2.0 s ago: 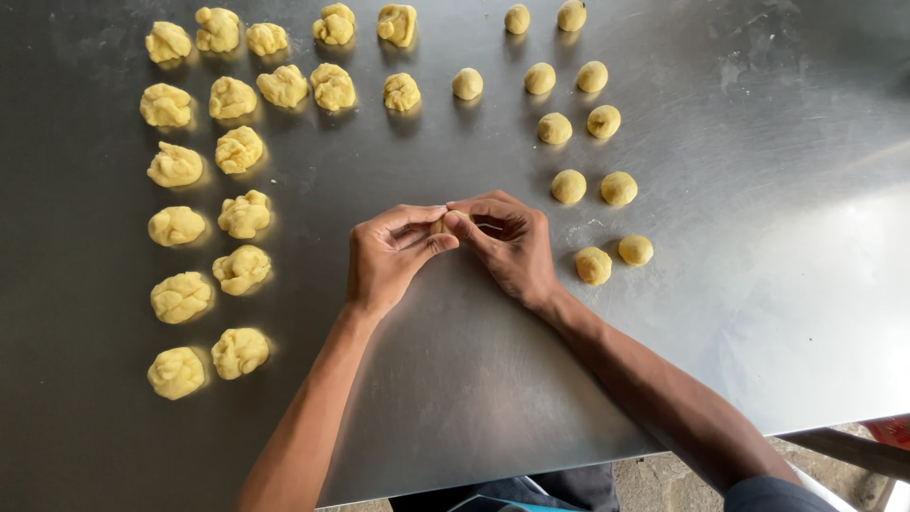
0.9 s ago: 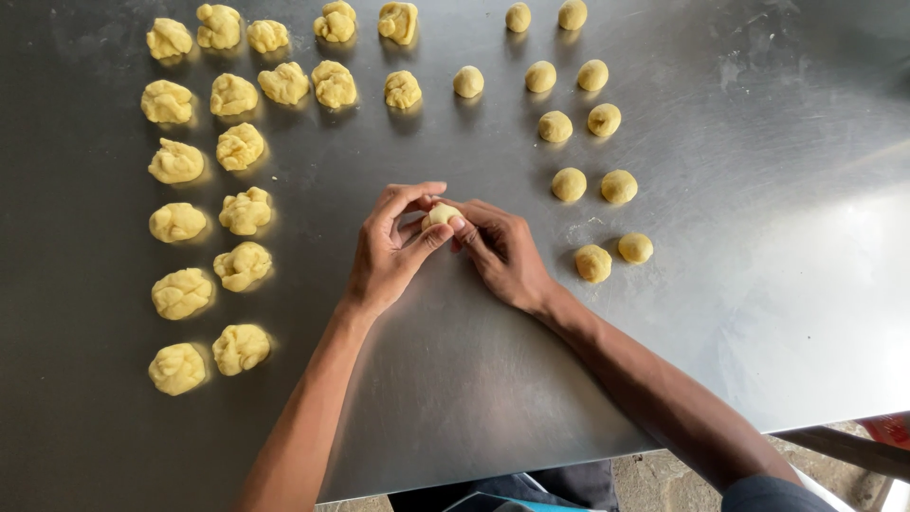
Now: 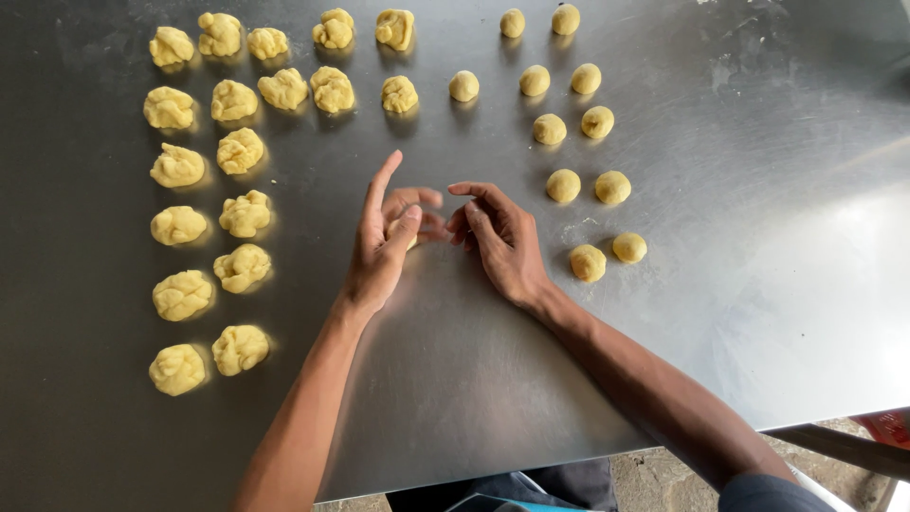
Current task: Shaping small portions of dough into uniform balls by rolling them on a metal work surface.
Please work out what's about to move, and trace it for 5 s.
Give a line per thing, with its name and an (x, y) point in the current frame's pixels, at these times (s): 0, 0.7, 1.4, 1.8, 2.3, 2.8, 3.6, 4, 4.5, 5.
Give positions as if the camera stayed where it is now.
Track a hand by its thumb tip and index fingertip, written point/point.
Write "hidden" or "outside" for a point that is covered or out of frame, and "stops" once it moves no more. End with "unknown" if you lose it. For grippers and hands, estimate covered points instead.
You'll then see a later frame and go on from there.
small yellow dough ball: (402, 233) (429, 226) hidden hidden (417, 297) (429, 231) hidden hidden (443, 307) hidden
left hand: (409, 208)/(404, 165) (426, 220)/(437, 185) (404, 177)/(403, 156) (513, 181)/(505, 131) (414, 305)/(426, 269) (412, 175)/(396, 142) (436, 309)/(467, 283) (438, 173)/(444, 139) (467, 300)/(482, 267) (482, 193)/(502, 186)
right hand: (475, 204)/(450, 191) (472, 210)/(456, 193) (491, 197)/(475, 189) (527, 188)/(516, 182) (518, 195)/(507, 190) (510, 191)/(497, 186) (521, 196)/(507, 193) (509, 191)/(493, 187) (513, 194)/(499, 193) (507, 188)/(494, 186)

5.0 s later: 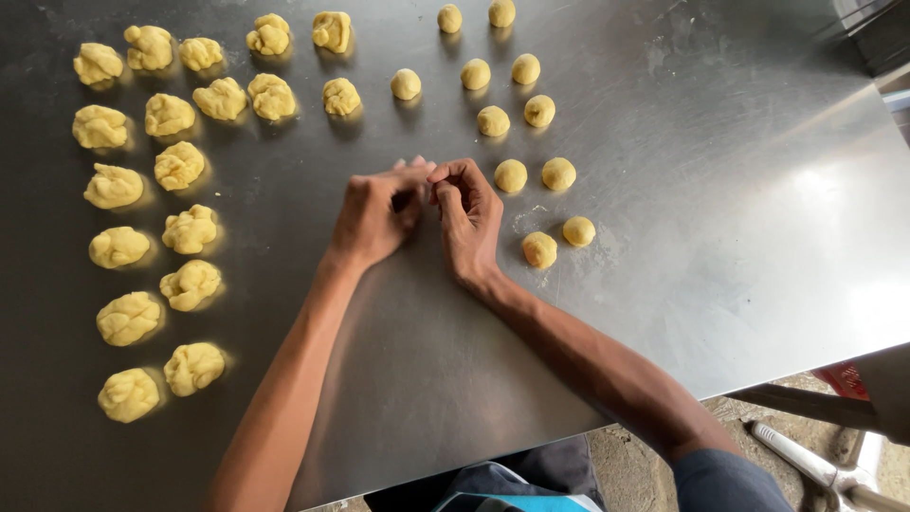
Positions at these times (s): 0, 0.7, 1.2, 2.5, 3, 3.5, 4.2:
small yellow dough ball: hidden hidden (337, 247) (346, 242) (378, 262) hidden hidden
left hand: (424, 188)/(442, 180) (413, 179)/(423, 154) (353, 231)/(367, 198) (367, 237)/(374, 200) (403, 265)/(415, 224) (407, 220)/(437, 197) (415, 260)/(427, 218)

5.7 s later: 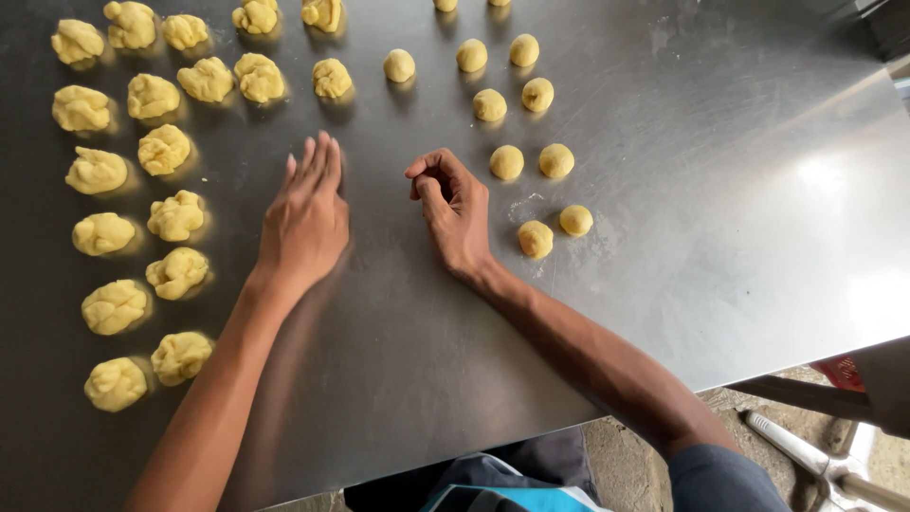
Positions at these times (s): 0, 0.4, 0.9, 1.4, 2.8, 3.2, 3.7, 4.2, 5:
left hand: (339, 192)/(334, 146) (426, 254)/(423, 201) (395, 161)/(359, 110) (435, 304)/(426, 249) (322, 249)/(313, 202) (432, 194)/(433, 149) (360, 259)/(365, 212) (441, 272)/(445, 239) (417, 246)/(435, 202)

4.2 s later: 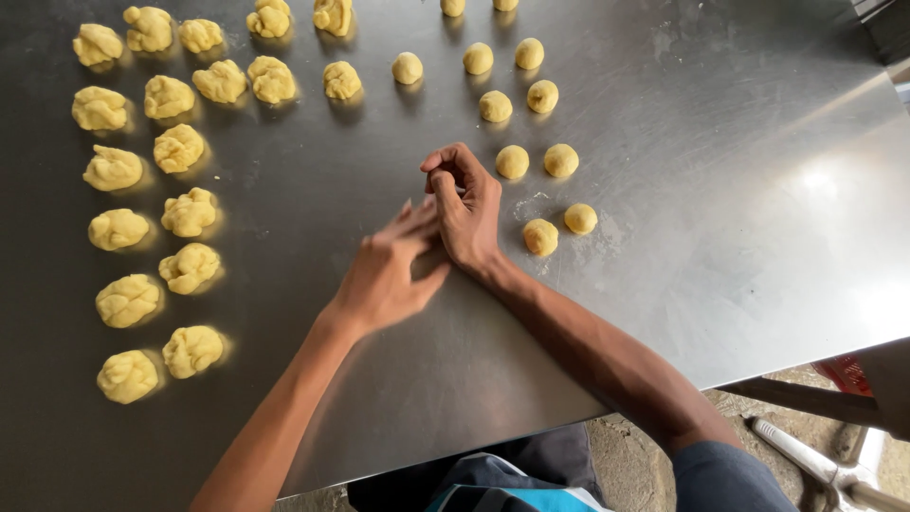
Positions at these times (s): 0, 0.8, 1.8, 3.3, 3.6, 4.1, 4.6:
small yellow dough ball: hidden hidden (354, 228) (346, 239) (343, 229) (336, 213) (341, 257)
left hand: (449, 264)/(454, 232) (427, 238)/(445, 195) (380, 232)/(367, 187) (373, 235)/(367, 193) (413, 179)/(425, 158) (360, 193)/(365, 158) (365, 255)/(367, 212)

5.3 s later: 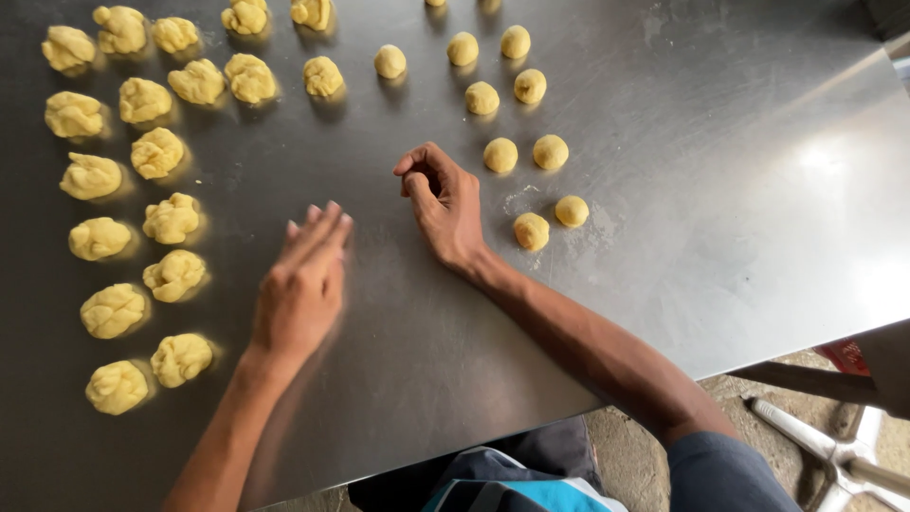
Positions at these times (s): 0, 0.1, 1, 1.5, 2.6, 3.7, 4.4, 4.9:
left hand: (339, 254)/(349, 220) (316, 222)/(329, 187) (368, 181)/(370, 145) (399, 278)/(404, 242) (424, 234)/(433, 181) (387, 273)/(398, 241) (362, 254)/(363, 213) (426, 287)/(422, 239)

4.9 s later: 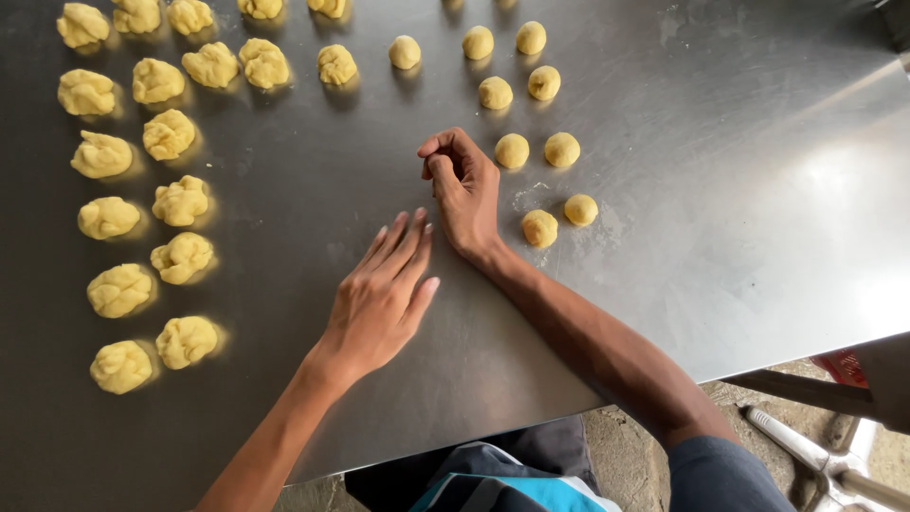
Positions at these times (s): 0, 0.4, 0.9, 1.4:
left hand: (436, 279)/(434, 231) (381, 192)/(377, 147) (376, 292)/(398, 261) (402, 258)/(415, 247)

